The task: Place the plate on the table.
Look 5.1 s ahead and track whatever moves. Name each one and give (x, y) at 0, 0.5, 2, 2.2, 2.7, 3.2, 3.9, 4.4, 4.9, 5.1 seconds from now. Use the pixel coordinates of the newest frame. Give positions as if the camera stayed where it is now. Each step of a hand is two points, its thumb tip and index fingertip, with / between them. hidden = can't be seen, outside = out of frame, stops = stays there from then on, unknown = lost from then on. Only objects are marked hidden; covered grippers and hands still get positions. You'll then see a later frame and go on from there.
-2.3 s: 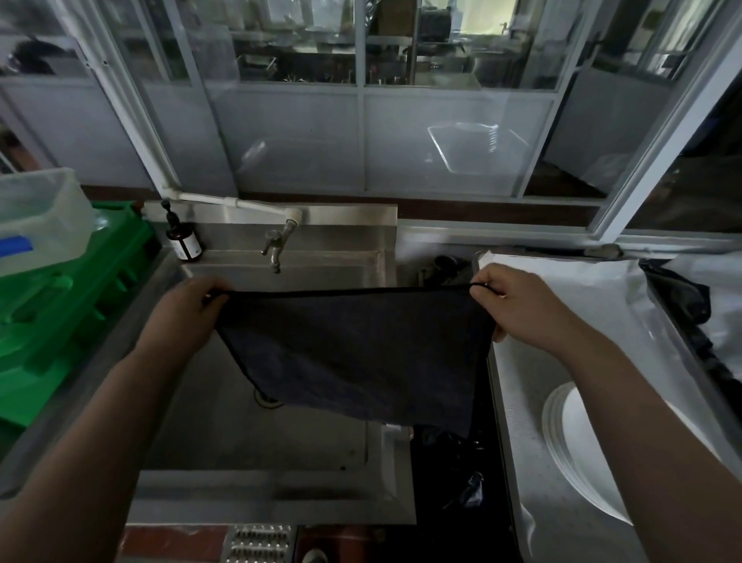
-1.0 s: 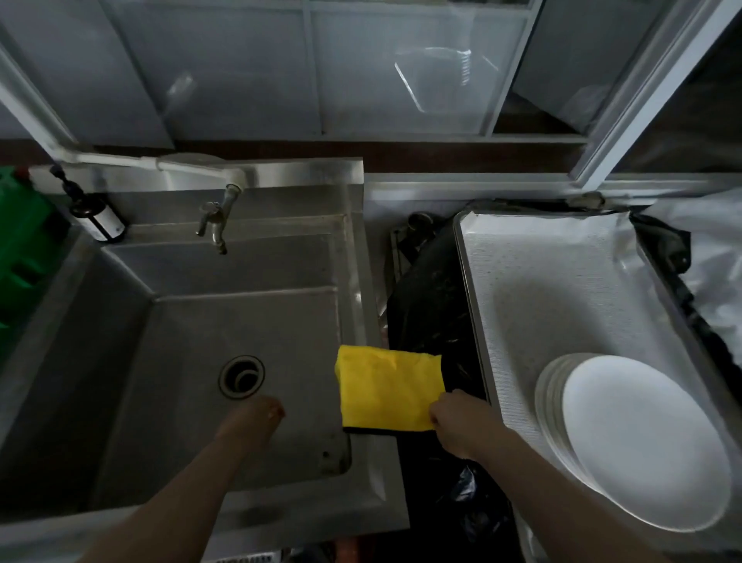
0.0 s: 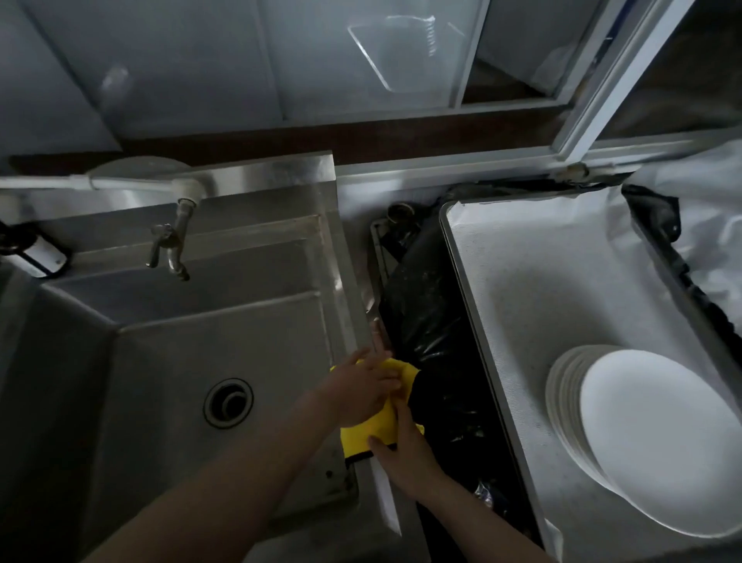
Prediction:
stack of white plates: (665, 441) (665, 441) (665, 441) (679, 445) (680, 446) (699, 448) outside outside outside outside
left hand: (386, 394)/(394, 383) (396, 381)/(381, 365) (597, 389)/(569, 351) (620, 395)/(577, 357) (602, 407)/(594, 377) (641, 414)/(598, 373) (689, 422)/(665, 360) (720, 478)/(725, 416) outside outside
right hand: (368, 436)/(391, 388) (373, 438)/(397, 406) (715, 442)/(736, 400) (729, 448)/outside outside/(737, 431) outside/(739, 430) outside outside outside outside

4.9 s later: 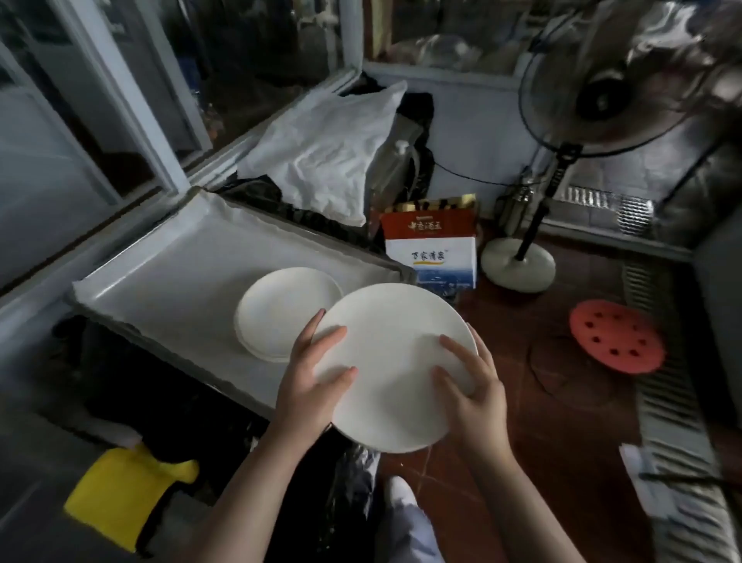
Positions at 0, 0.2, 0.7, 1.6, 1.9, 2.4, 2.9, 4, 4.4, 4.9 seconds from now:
stack of white plates: (394, 367) (459, 422) outside hidden hidden hidden hidden hidden hidden hidden
left hand: (354, 372)/(351, 334) (414, 414)/(416, 372) outside/(735, 557) unknown
right hand: (436, 374)/(435, 342) (510, 444)/(513, 405) outside unknown

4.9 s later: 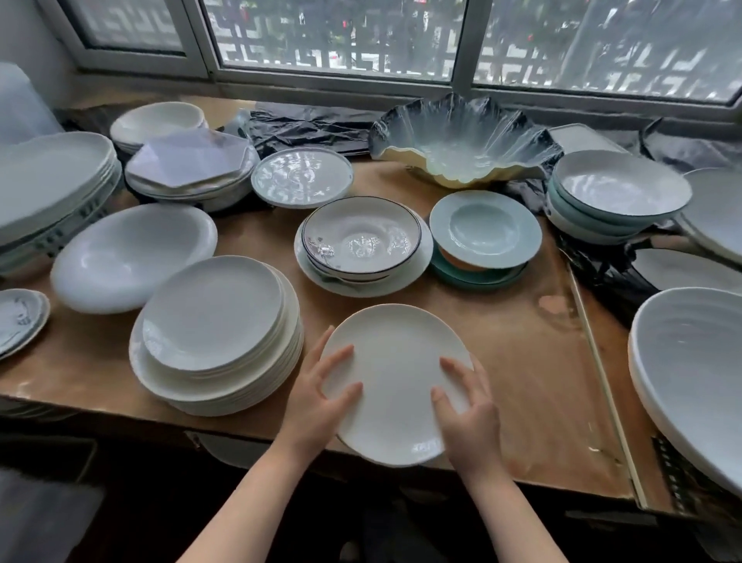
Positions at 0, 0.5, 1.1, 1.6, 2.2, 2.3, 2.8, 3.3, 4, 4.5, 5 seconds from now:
stack of white plates: (397, 384) (388, 365) (388, 365) (384, 362) (384, 362) (384, 362) (384, 362) hidden hidden hidden hidden
left hand: (361, 389)/(358, 354) (358, 369)/(357, 339) (358, 365)/(357, 336) (360, 358)/(351, 328) (489, 433)/(483, 399) (520, 465)/(513, 426) outside unknown
right hand: (435, 390)/(437, 363) (423, 370)/(424, 346) (421, 370)/(423, 349) (421, 365)/(449, 336) (537, 476)/(598, 439) (571, 513)/(639, 480) outside unknown

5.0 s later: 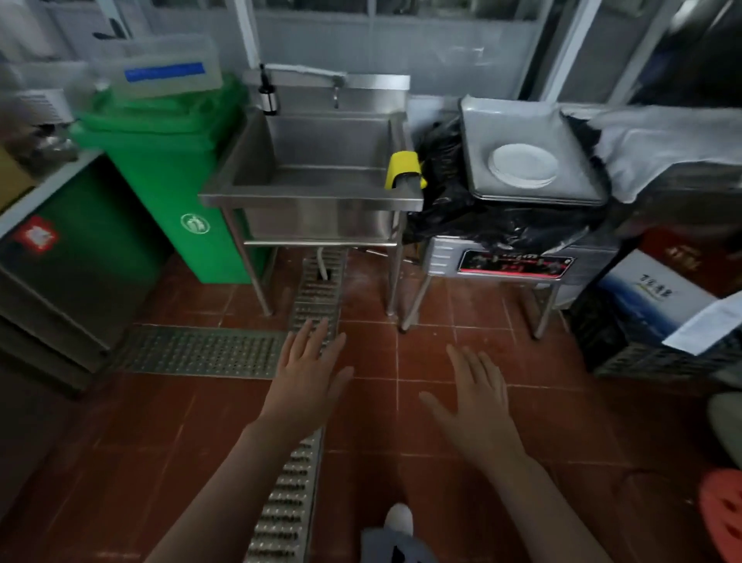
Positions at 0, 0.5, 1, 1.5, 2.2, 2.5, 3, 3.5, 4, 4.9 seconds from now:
stack of smaller white plates: (523, 165) (523, 165) (523, 165) (523, 165) (523, 165) (523, 165) (525, 165) (524, 165) (511, 154) (438, 206)
left hand: (349, 366)/(342, 328) (452, 273)/(441, 257) (490, 199)/(477, 197) (502, 167)/(491, 167) (514, 160)/(496, 160) (509, 170)/(496, 157) (522, 170)/(502, 154) (517, 175)/(504, 152) (511, 160)/(489, 143) (442, 226)/(412, 197)
right hand: (423, 389)/(452, 341) (510, 294)/(537, 264) (530, 226)/(555, 209) (534, 196)/(559, 183) (547, 170)/(562, 162) (547, 165)/(557, 156) (535, 171)/(548, 153) (532, 169)/(545, 153) (519, 162)/(528, 140) (452, 208)/(443, 179)

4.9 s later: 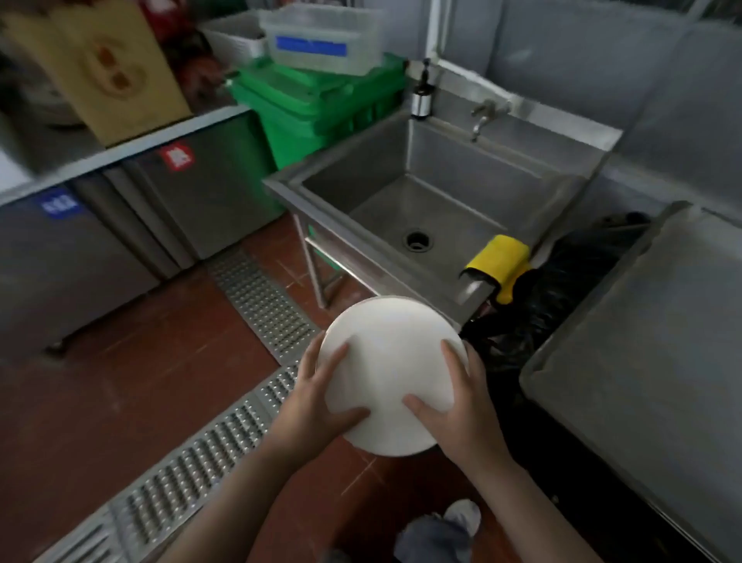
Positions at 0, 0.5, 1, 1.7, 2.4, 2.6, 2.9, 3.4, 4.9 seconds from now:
stack of smaller white plates: (392, 375) (174, 442) outside outside outside outside hidden hidden hidden
left hand: (366, 412)/(350, 340) (153, 500)/(100, 435) outside outside outside unknown
right hand: (404, 397)/(442, 340) (196, 463)/(218, 378) (4, 480)/outside outside outside outside unknown

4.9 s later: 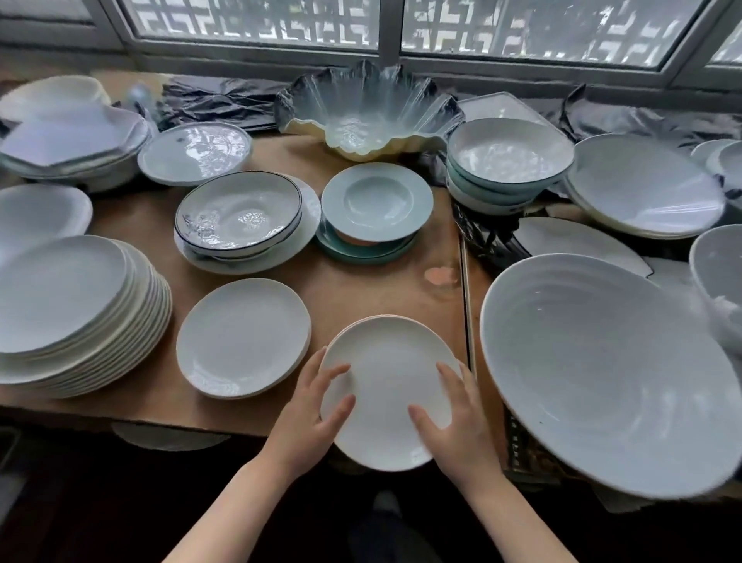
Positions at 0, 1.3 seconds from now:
stack of smaller white plates: (390, 392) (395, 349)
left hand: (357, 401)/(356, 366) (367, 351)/(365, 325)
right hand: (412, 407)/(436, 361) (416, 363)/(436, 327)

